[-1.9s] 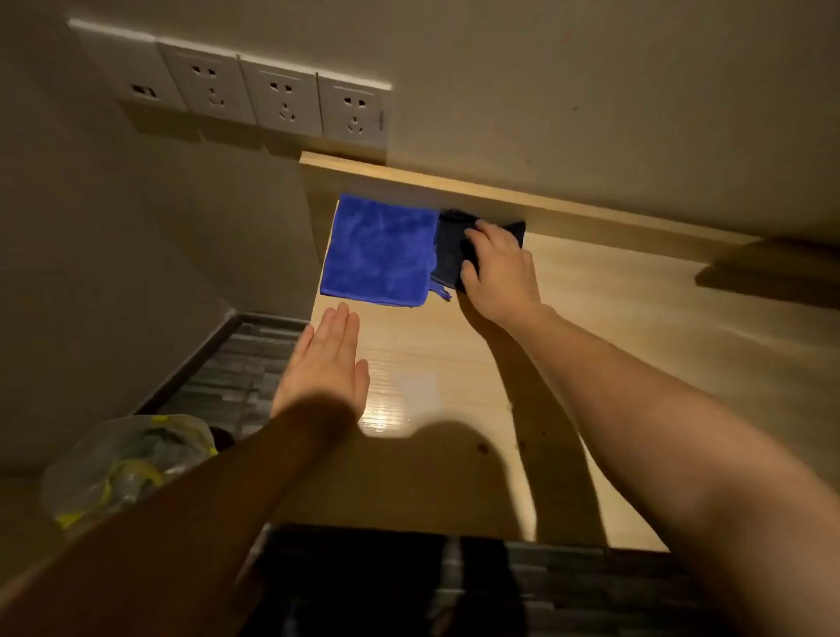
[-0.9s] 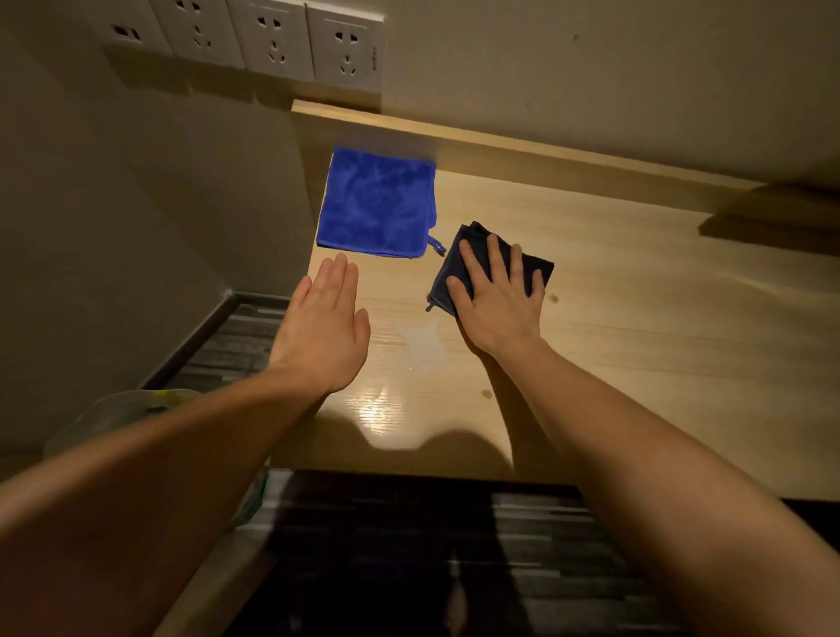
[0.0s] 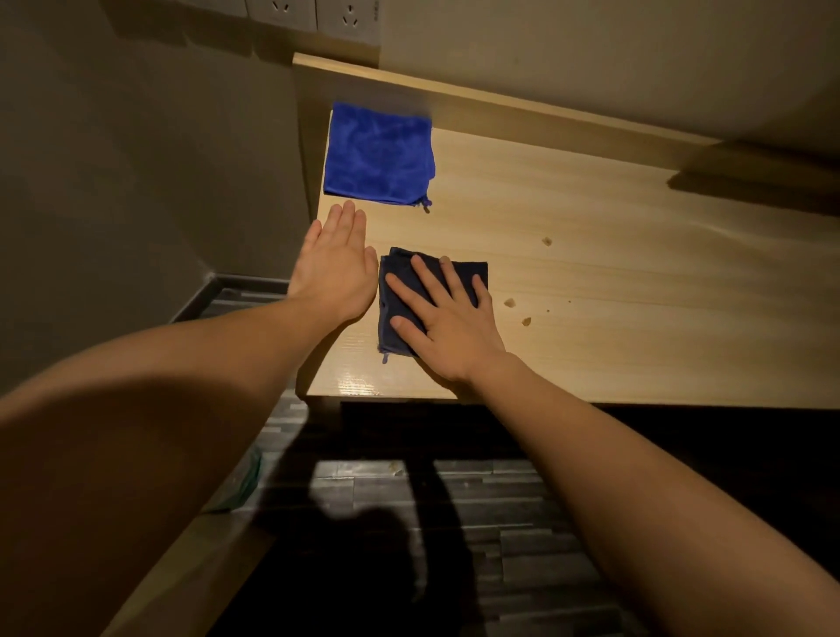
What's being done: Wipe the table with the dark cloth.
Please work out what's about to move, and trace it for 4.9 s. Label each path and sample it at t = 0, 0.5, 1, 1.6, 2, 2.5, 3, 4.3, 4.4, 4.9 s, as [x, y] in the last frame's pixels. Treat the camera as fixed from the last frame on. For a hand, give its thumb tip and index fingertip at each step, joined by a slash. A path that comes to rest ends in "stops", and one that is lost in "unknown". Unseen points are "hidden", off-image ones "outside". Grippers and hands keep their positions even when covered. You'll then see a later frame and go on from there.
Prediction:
dark navy cloth: [432, 303] [426, 367] [500, 348] [507, 158] [507, 168] [518, 251] [516, 341] [561, 166] [562, 165] [574, 212]
left hand: [369, 242]/[357, 206] [374, 246]/[357, 209] [441, 261]/[421, 224] [444, 262]/[421, 220] [445, 261]/[421, 221] [447, 258]/[422, 218] [445, 261]/[421, 221] [505, 268]/[478, 226] stops
right hand: [399, 313]/[394, 271] [408, 381]/[396, 346] [506, 317]/[484, 326] [495, 148]/[483, 138] [484, 182]/[468, 159] [499, 270]/[478, 241] [494, 365]/[475, 325] [548, 166]/[537, 158] [545, 169]/[530, 156] [553, 228]/[533, 203]

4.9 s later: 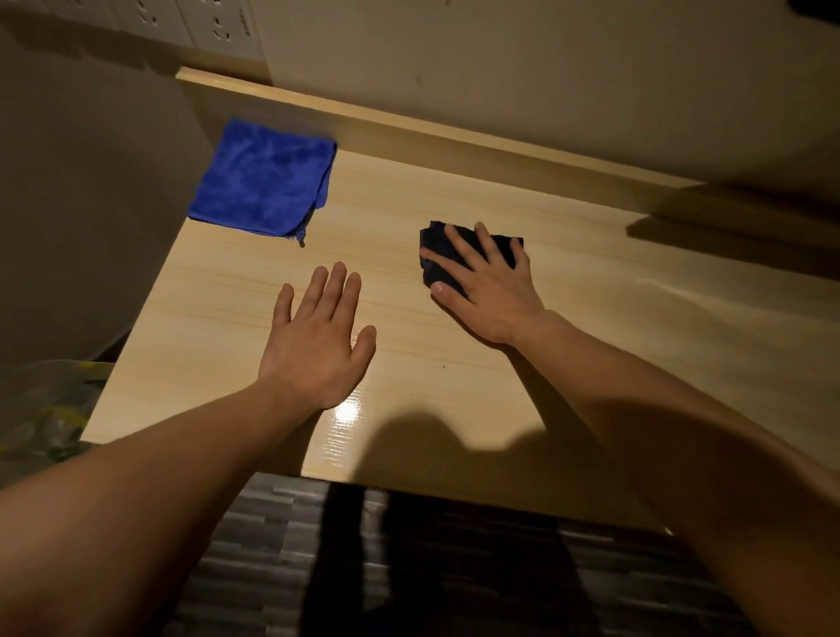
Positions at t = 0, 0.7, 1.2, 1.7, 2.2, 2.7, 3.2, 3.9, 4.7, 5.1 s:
dark navy cloth: [470, 261] [431, 442] [488, 466] [554, 234] [553, 227] [551, 317] [541, 435] [629, 376] [615, 251] [622, 342]
left hand: [368, 321]/[348, 269] [362, 331]/[357, 282] [449, 344]/[432, 290] [457, 344]/[438, 289] [456, 344]/[438, 289] [456, 343]/[437, 289] [450, 339]/[436, 290] [540, 348]/[518, 295] stops
right hand: [436, 280]/[428, 246] [404, 468]/[399, 419] [487, 450]/[480, 412] [540, 226]/[533, 209] [518, 245]/[510, 213] [514, 341]/[505, 299] [510, 462]/[495, 412] [637, 347]/[608, 350] [579, 266]/[574, 230] [587, 364]/[576, 319]

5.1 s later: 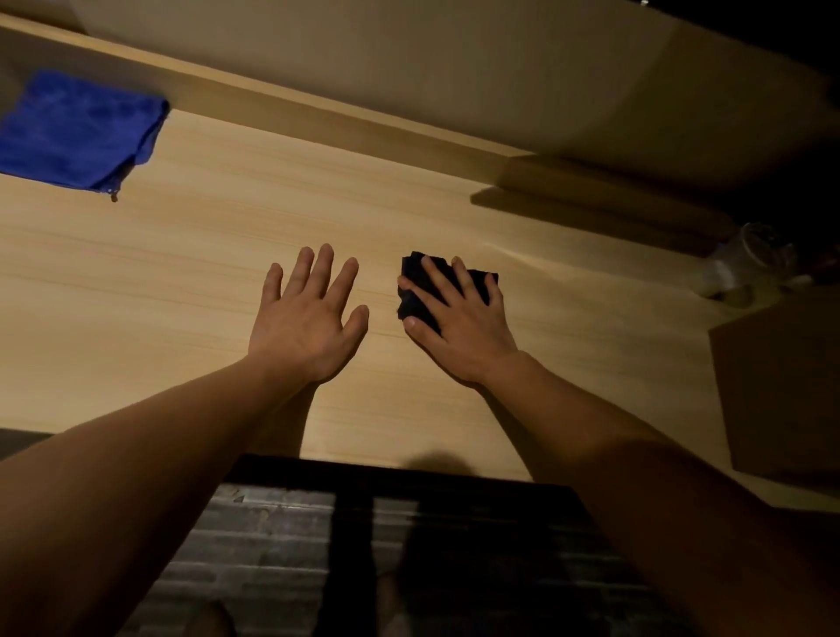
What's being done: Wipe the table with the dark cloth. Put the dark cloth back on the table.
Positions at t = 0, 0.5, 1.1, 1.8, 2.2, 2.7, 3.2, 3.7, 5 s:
dark navy cloth: [446, 294] [430, 386] [424, 434] [495, 209] [498, 221] [499, 305] [494, 402] [390, 385] [214, 154]
left hand: [365, 300]/[349, 252] [360, 302]/[347, 255] [426, 318]/[413, 271] [427, 320]/[414, 269] [428, 319]/[415, 269] [429, 319]/[414, 271] [419, 321]/[408, 278] [363, 346]/[414, 355] [117, 114]/[117, 87]
right hand: [409, 315]/[407, 275] [400, 411]/[397, 363] [413, 436]/[392, 415] [474, 218]/[469, 198] [468, 235]/[464, 203] [468, 326]/[464, 286] [467, 427]/[464, 379] [350, 429]/[343, 353] [249, 174]/[279, 163]

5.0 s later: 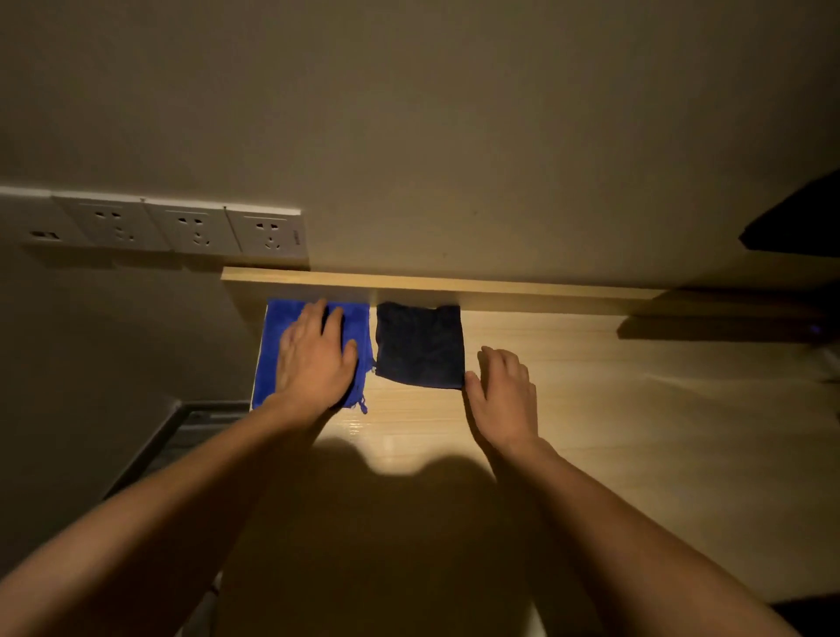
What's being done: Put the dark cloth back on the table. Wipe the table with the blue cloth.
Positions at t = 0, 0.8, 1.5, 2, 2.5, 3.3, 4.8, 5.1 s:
bright blue cloth: [314, 355] [314, 368] [301, 528] [320, 626] [393, 437] [403, 503] [471, 430] [471, 457]
left hand: [351, 336]/[337, 307] [365, 373]/[345, 322] [363, 539]/[336, 465] outside/[341, 577] [431, 429]/[416, 395] [465, 516]/[437, 446] [521, 439]/[490, 387] [523, 465]/[491, 411]
right hand: [472, 370]/[482, 349] [468, 444]/[493, 400] [472, 450]/[494, 405] [521, 476]/[521, 433] [545, 493]/[544, 446] stops

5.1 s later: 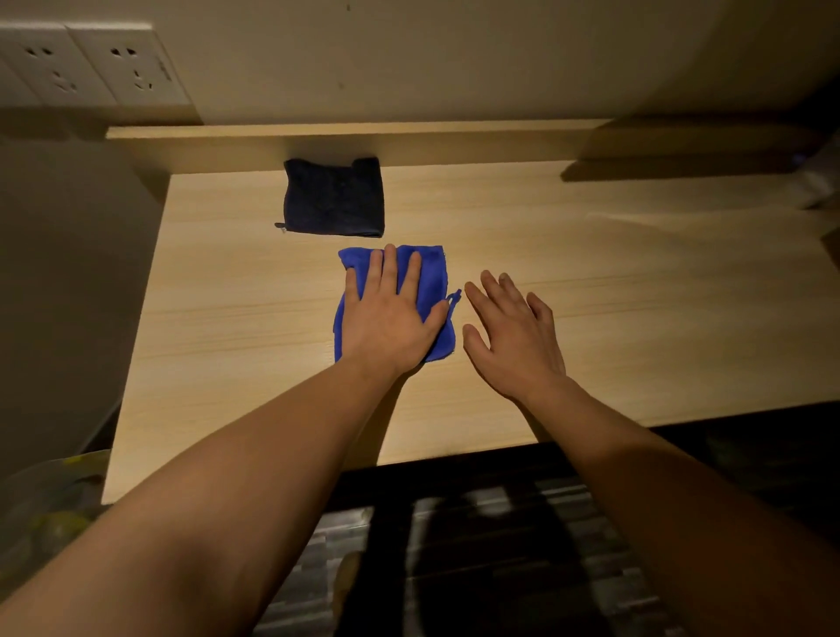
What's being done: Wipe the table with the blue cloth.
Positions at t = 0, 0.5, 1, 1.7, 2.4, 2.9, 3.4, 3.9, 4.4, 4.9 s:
bright blue cloth: [395, 303] [403, 389] [421, 461] [456, 216] [447, 219] [456, 235] [487, 337] [511, 416] [538, 241] [517, 198]
left hand: [442, 295]/[410, 251] [452, 381]/[424, 328] [466, 454]/[444, 406] [490, 206]/[450, 166] [392, 300]/[363, 256] [390, 300]/[363, 257] [384, 300]/[361, 260] [443, 290]/[414, 249] [461, 285]/[425, 250] [465, 284]/[429, 248]
right hand: [471, 324]/[472, 283] [526, 335]/[532, 292] [528, 335]/[533, 293] [530, 334]/[535, 290] [397, 214]/[410, 179] [402, 234]/[419, 193] [437, 332]/[447, 284] [478, 418]/[474, 382] [526, 218]/[517, 199] [477, 197]/[482, 164]

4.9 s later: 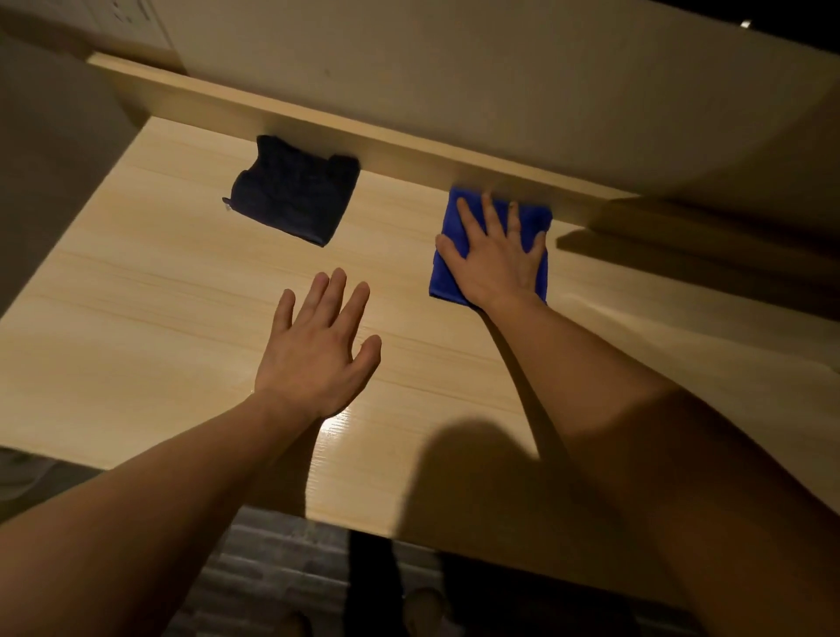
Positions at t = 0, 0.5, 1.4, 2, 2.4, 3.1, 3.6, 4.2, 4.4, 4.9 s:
bright blue cloth: [491, 250] [487, 339] [464, 546] [572, 308] [581, 274] [575, 395] [564, 506] [633, 456] [645, 335] [645, 289]
left hand: [377, 329]/[361, 276] [375, 331]/[361, 278] [472, 347]/[460, 286] [497, 356]/[473, 296] [496, 355]/[473, 297] [499, 358]/[473, 298] [499, 359]/[472, 299] [547, 380]/[516, 314] stops
right hand: [443, 236]/[467, 200] [433, 322]/[461, 277] [424, 531]/[433, 470] [557, 280]/[562, 257] [536, 258]/[554, 221] [523, 375]/[545, 326] [519, 478]/[538, 423] [631, 427]/[631, 388] [633, 310]/[636, 284] [602, 275]/[614, 242]

